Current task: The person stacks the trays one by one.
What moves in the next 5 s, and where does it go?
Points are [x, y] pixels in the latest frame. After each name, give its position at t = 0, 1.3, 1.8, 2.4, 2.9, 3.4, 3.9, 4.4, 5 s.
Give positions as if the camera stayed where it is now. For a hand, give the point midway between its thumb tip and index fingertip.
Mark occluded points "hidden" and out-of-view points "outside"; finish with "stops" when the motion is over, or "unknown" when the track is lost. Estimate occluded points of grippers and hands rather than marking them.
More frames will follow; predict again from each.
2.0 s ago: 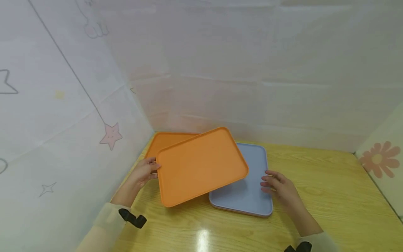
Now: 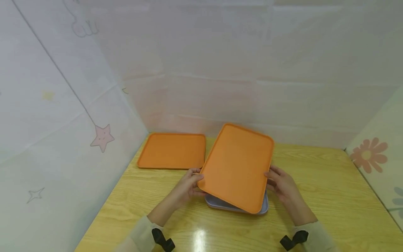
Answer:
orange plastic tray: [237, 167] [237, 173] stops
left hand: [198, 173] [205, 162] [207, 162] [206, 163] [185, 158] [158, 149] [147, 147] [143, 154] [136, 158]

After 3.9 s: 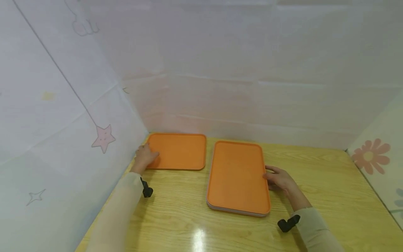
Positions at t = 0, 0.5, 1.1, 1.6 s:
left hand: [148, 148] [143, 154] [136, 158] [134, 154]

